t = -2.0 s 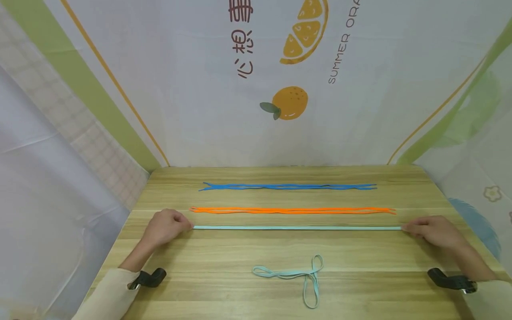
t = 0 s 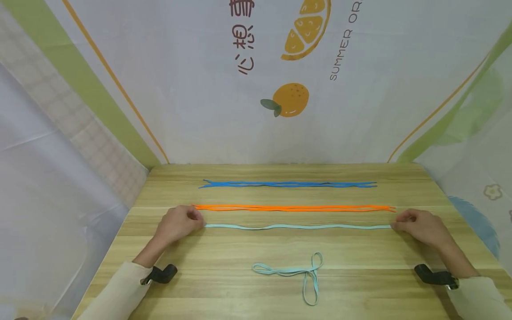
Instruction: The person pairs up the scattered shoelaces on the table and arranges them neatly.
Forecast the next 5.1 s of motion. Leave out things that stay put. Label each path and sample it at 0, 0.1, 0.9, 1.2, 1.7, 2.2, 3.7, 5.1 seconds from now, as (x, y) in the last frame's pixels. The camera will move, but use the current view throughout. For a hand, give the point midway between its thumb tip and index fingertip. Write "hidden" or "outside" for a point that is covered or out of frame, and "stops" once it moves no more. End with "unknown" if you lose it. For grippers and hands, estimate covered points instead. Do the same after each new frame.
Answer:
mint green shoelace: (302, 270) (302, 270) (302, 270) (302, 270) (302, 270) (305, 274) (299, 271) (291, 233)
left hand: (199, 224) (200, 224) (234, 235) (252, 245) (283, 262) (295, 275) (276, 270) (166, 236)
right hand: (393, 223) (393, 222) (353, 234) (340, 244) (323, 265) (314, 279) (315, 271) (397, 231)

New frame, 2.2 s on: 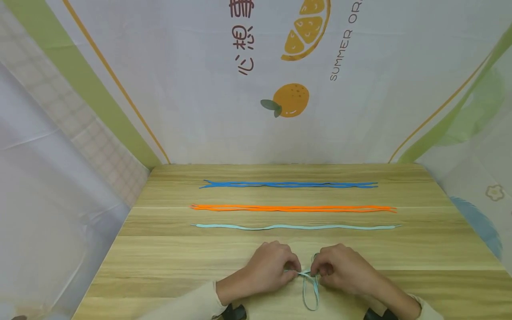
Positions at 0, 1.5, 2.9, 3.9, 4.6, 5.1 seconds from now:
mint green shoelace: (305, 275) (299, 272) (291, 233) (298, 230) stops
left hand: (295, 275) (276, 271) (167, 236) (174, 234) (175, 234) (178, 234)
right hand: (314, 279) (315, 271) (397, 231) (416, 224) (413, 227) (407, 231)

